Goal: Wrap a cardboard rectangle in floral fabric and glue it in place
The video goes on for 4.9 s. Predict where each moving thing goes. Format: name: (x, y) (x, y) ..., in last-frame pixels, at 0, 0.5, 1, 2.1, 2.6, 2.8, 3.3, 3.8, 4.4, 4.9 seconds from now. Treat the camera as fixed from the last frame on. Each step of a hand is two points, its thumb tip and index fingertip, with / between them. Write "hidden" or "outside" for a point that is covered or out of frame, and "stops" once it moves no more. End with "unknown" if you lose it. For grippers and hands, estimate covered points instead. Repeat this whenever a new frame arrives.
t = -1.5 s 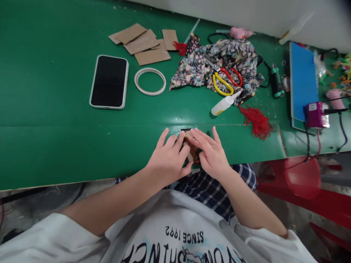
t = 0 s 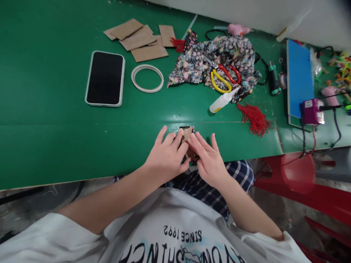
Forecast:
left hand: (188, 157)/(186, 143) (182, 149)/(185, 144) (182, 148)/(186, 142) (180, 124)/(184, 130) (183, 150)/(187, 134) (186, 156)/(186, 138) (176, 149)/(178, 144) (177, 144)/(177, 145) (189, 148)/(187, 145) (196, 162)/(194, 149)
right hand: (201, 158)/(192, 135) (211, 155)/(218, 133) (205, 146)/(201, 144) (195, 137)/(195, 136) (189, 137)/(185, 130) (189, 137)/(185, 129) (190, 134)/(190, 130) (200, 128)/(202, 126) (194, 129)/(191, 130) (198, 128)/(196, 126)

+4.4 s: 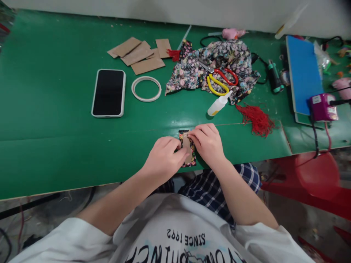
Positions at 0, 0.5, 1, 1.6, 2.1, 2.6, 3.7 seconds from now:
cardboard rectangle wrapped in floral fabric: (188, 148) (187, 147) (187, 147) (187, 147) (187, 147) (187, 148) (170, 112)
left hand: (187, 153)/(186, 150) (195, 167)/(193, 153) (195, 165)/(194, 152) (193, 165)/(193, 155) (193, 164)/(193, 154) (192, 164)/(191, 155) (170, 128)/(173, 117)
right hand: (192, 134)/(190, 134) (196, 132)/(194, 130) (190, 138)/(188, 138) (196, 146)/(188, 142) (200, 146)/(202, 140) (188, 141)/(183, 137) (213, 129)/(210, 129)

